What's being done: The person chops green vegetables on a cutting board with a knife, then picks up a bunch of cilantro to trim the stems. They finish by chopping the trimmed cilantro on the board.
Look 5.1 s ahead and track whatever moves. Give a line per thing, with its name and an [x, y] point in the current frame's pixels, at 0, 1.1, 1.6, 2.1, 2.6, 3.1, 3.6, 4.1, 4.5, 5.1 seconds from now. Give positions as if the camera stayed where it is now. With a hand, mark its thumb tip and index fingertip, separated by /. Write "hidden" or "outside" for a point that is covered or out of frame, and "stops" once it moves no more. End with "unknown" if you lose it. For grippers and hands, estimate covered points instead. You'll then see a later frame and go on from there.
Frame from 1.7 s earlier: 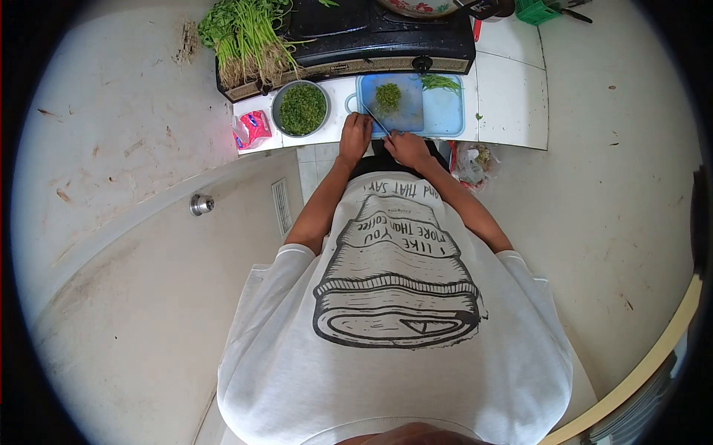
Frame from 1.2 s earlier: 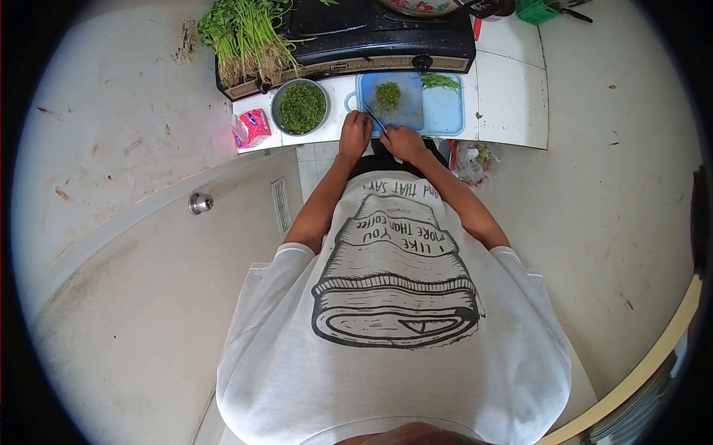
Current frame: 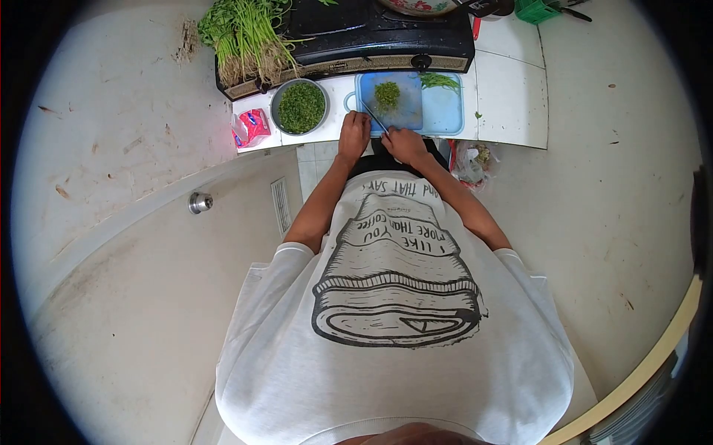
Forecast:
red-handled kitchen knife: [381, 123] [387, 130] [388, 126] [408, 115] [422, 118] [427, 116] [421, 129] [452, 123] [464, 137] [480, 146]
small bunch of cilantro: [438, 80] [438, 80] [438, 80] [438, 80] [438, 80] [438, 80] [438, 80] [438, 80] [438, 80] [448, 67]
left hand: [367, 121]/[367, 118] [367, 121]/[367, 117] [360, 122]/[361, 111] [372, 123]/[366, 103] [391, 126]/[404, 101] [397, 127]/[398, 94] [381, 125]/[371, 92] [408, 100]/[415, 87] [446, 97]/[455, 89] [463, 91]/[475, 79]
right hand: [383, 136]/[393, 139] [390, 141]/[400, 143] [393, 139]/[404, 138] [402, 117]/[413, 116] [434, 129]/[436, 123] [433, 128]/[435, 133] [432, 133]/[423, 147] [452, 131]/[443, 134] [458, 146]/[452, 146] [472, 155]/[465, 156]

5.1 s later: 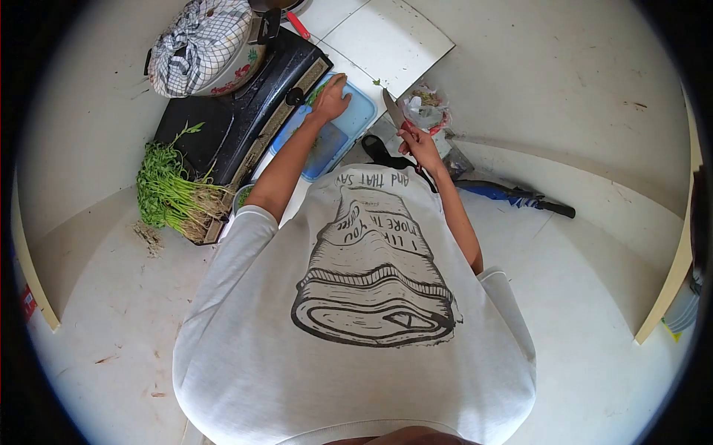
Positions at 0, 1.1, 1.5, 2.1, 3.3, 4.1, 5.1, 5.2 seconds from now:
red-handled kitchen knife: [399, 119] [386, 100] [391, 98] [400, 98] [376, 79] [337, 67] [332, 58] [333, 59]
small bunch of cilantro: [323, 88] [326, 80] [330, 76] [333, 70] [326, 77] [320, 80] stops
cilantro sprig: hidden hidden hidden hidden hidden [327, 93] [309, 113] [313, 110]
left hand: [348, 94]/[347, 75] [321, 79]/[320, 71] [328, 79]/[327, 73] [333, 71]/[332, 68] [310, 83]/[313, 80] [314, 87]/[316, 84] [297, 103]/[299, 101] [304, 101]/[304, 98]
right hand: [400, 132]/[398, 138] [389, 111]/[389, 116] [396, 109]/[396, 115] [403, 109]/[404, 115] [382, 90]/[381, 97] [340, 90]/[341, 81] [336, 77]/[338, 72] [335, 80]/[337, 75]

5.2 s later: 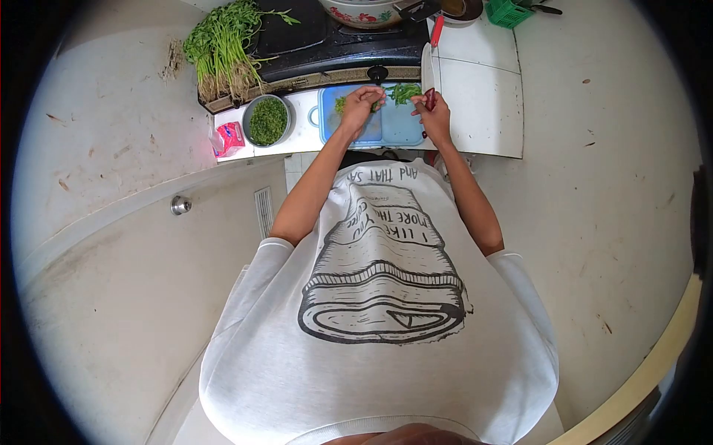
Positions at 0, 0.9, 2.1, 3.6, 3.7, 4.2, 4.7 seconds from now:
red-handled kitchen knife: [429, 87] [424, 86] [404, 78] [401, 80] [397, 81] [385, 92] [379, 116]
cilantro sprig: [377, 105] [388, 114] [370, 114] [375, 114] [369, 113] [370, 124] [339, 128]
left hand: [378, 92]/[381, 90] [380, 112]/[387, 113] [361, 125]/[364, 117] [332, 104]/[335, 100] [342, 105]/[344, 96] [368, 126]/[370, 123] [344, 128]/[344, 126]
right hand: [414, 101]/[419, 99] [405, 105]/[414, 98] [385, 100]/[399, 96] [383, 104]/[396, 100] [378, 105]/[391, 100] [372, 116]/[383, 110] [377, 130]/[388, 131]

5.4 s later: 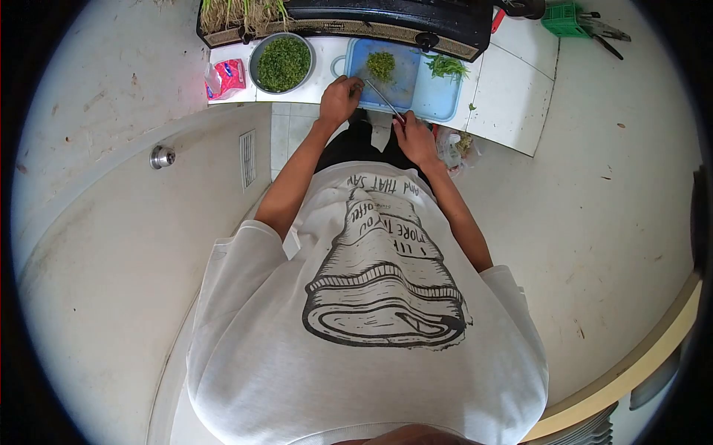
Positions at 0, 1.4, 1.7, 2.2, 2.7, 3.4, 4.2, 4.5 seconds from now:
right hand: [396, 121]/[407, 120] [396, 120]/[409, 124] [388, 114]/[402, 117] [397, 120]/[410, 122] [390, 116]/[402, 118] [386, 109]/[399, 111] [385, 107]/[398, 109] [396, 112]/[409, 114]

